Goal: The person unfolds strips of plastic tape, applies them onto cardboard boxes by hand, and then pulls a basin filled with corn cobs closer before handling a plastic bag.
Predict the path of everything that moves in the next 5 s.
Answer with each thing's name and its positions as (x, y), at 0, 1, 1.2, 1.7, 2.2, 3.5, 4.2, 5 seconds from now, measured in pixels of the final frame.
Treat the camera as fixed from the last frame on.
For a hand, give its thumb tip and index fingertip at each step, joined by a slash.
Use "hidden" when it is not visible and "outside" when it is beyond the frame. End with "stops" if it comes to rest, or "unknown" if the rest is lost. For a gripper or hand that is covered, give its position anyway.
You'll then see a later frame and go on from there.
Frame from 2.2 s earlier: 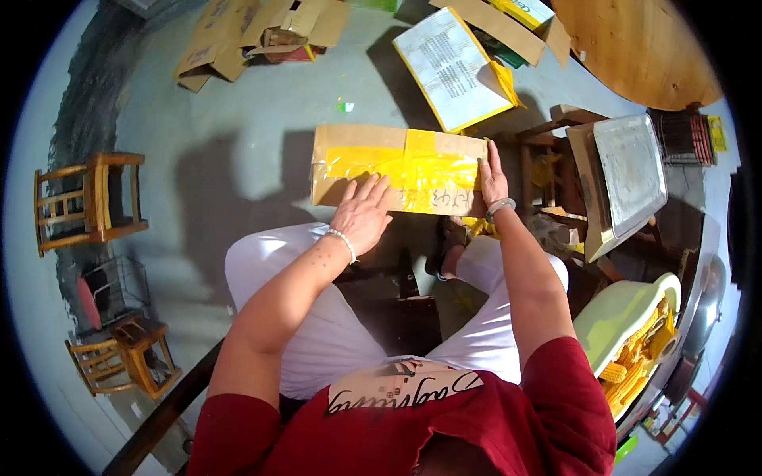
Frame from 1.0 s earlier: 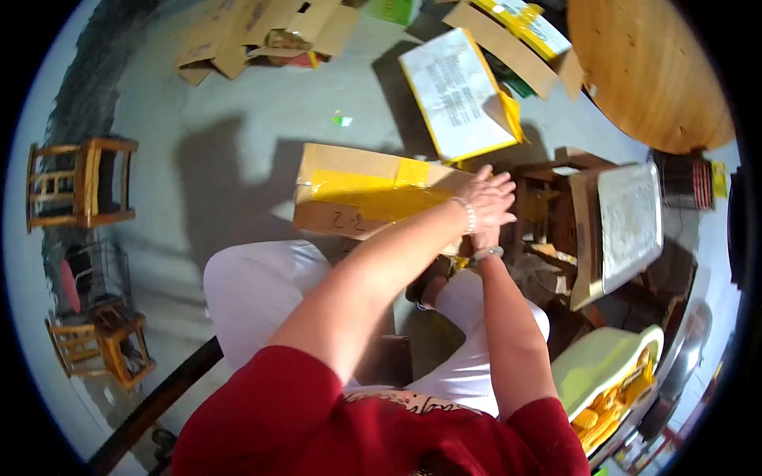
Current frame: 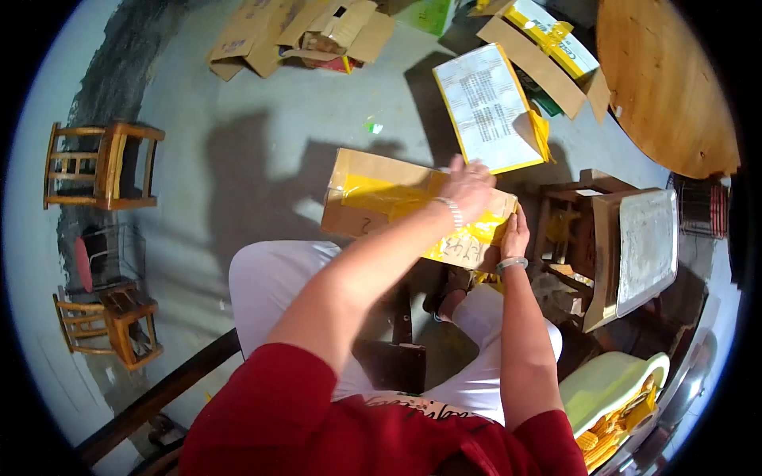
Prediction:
brown cardboard box with yellow tape: (414, 208) (419, 211) (419, 210) (415, 205) (323, 173) (245, 190) (224, 182) (280, 167)
left hand: (485, 193)/(483, 180) (348, 180)/(342, 177) (343, 180)/(347, 179) (333, 172)/(343, 176) (238, 168)/(256, 170) (187, 227)/(204, 224) (184, 139)/(192, 141) (283, 101)/(271, 81)
right hand: (512, 214)/(515, 202) (508, 215)/(508, 204) (509, 216)/(509, 208) (507, 213)/(504, 204) (415, 159)/(407, 159) (299, 148)/(302, 141) (283, 233)/(285, 239) (387, 212)/(384, 206)

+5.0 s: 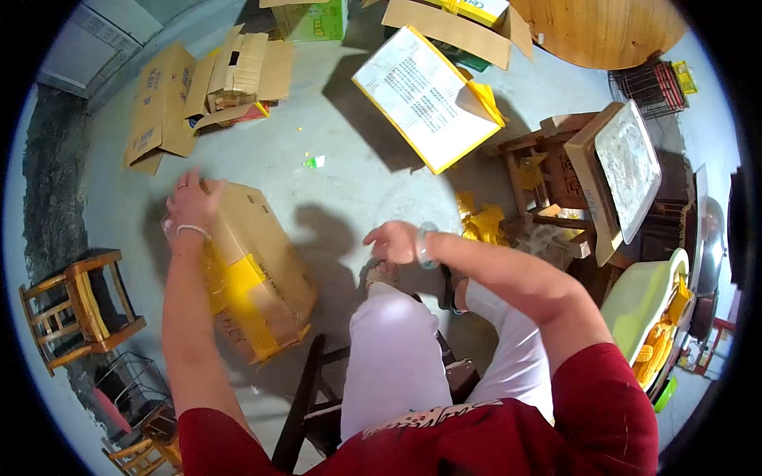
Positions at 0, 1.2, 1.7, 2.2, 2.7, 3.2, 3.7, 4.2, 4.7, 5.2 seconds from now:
yellow and white drink carton: (427, 100) (426, 106) (419, 107) (405, 204) (422, 227) (418, 185) (464, 168) (448, 194) (461, 191) (470, 196)
left hand: (217, 186)/(195, 169) (231, 228)/(221, 200) (447, 133)/(446, 105) (391, 176)/(367, 149) (390, 244)/(383, 226) (356, 244)/(344, 215) (367, 215)/(357, 200) (402, 227)/(403, 192) (339, 187)/(335, 174) (426, 215)/(433, 197)
right hand: (375, 254)/(368, 247) (483, 127)/(482, 123) (448, 166)/(447, 164) (480, 244)/(468, 240) (484, 208)/(488, 195) (496, 207)/(490, 195) (482, 237)/(476, 228) (473, 266)/(466, 257) (483, 259)/(475, 252) (469, 252)/(469, 225)

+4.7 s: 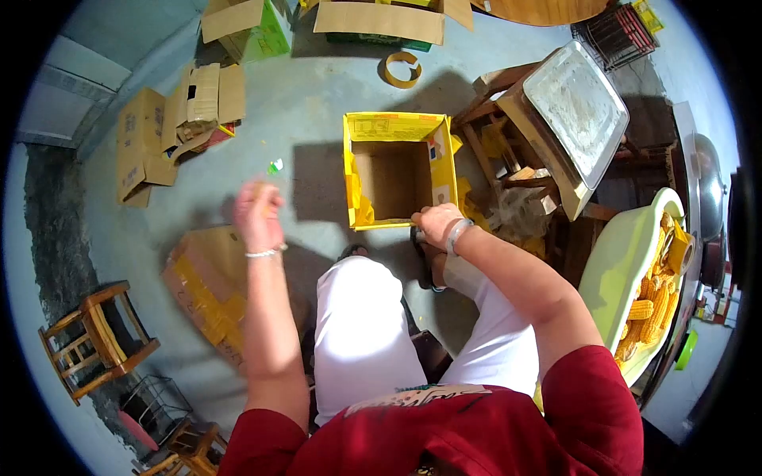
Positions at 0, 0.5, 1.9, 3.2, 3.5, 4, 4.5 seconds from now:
yellow and white drink carton: (399, 169) (398, 172) (405, 171) (393, 180) (387, 184) stops
left hand: (266, 186)/(263, 176) (338, 194)/(342, 177) (350, 189)/(349, 180) (286, 196)/(288, 193) (295, 174)/(284, 164) (337, 207)/(335, 180) (334, 215)/(348, 194)
right hand: (428, 230)/(421, 225) (393, 223)/(391, 198) (500, 210)/(502, 209) (454, 184)/(456, 178) (444, 184)/(447, 178) (446, 187)/(445, 179) (451, 182)/(452, 176)

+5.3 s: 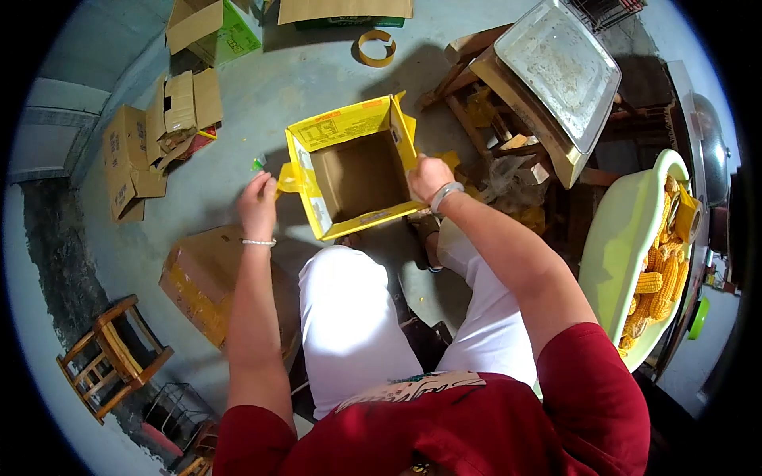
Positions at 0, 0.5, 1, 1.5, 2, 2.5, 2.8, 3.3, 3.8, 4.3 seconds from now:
yellow and white drink carton: (355, 168) (362, 170) (362, 163) (367, 171) (380, 192) (416, 201) (407, 196) (412, 210) (432, 207) (423, 212)
light green basin of corn cobs: (643, 259) (643, 259) (643, 259) (643, 259) (643, 259) (647, 271) (644, 267) (646, 271) (646, 277) (656, 285)
left hand: (274, 185)/(266, 174) (298, 177)/(277, 159) (303, 172)/(289, 154) (304, 181)/(277, 171) (331, 219)/(327, 219) (349, 219)/(345, 221) (350, 218)/(344, 216) (349, 221)/(346, 224) (353, 216)/(350, 216) (348, 231)/(339, 230)
right hand: (414, 172)/(419, 166) (422, 138)/(422, 131) (405, 143)/(406, 129) (436, 152)/(430, 137) (544, 259)/(542, 247) (620, 331)/(645, 316) (608, 319)/(633, 300) (609, 319)/(631, 302) (608, 321)/(629, 302) (610, 329)/(637, 306)

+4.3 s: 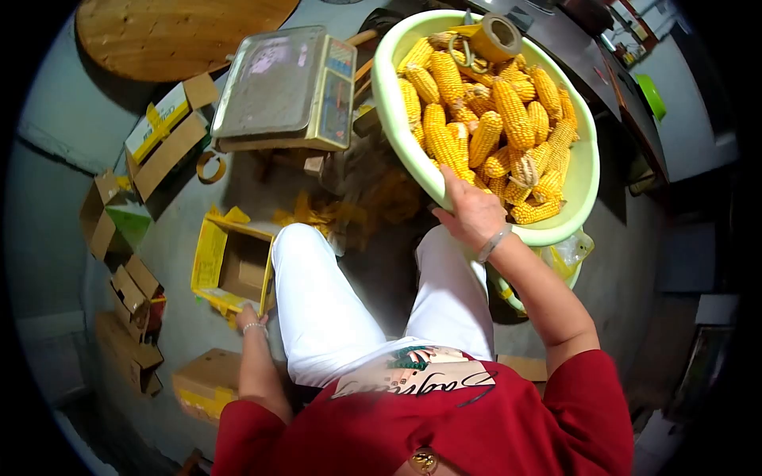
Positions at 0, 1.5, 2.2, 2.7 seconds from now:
yellow and white drink carton: (235, 262) (456, 305) stops
light green basin of corn cobs: (486, 125) (544, 161) stops
clear and yellow plastic bag: (562, 257) (555, 257) (547, 255) (545, 255)
left hand: (247, 301)/(247, 305) (400, 256)/(403, 251) (593, 435)/(618, 421) (618, 424)/(641, 426)
right hand: (444, 213)/(448, 168) (564, 263)/(569, 249) (579, 246)/(583, 242) (570, 244)/(570, 242)

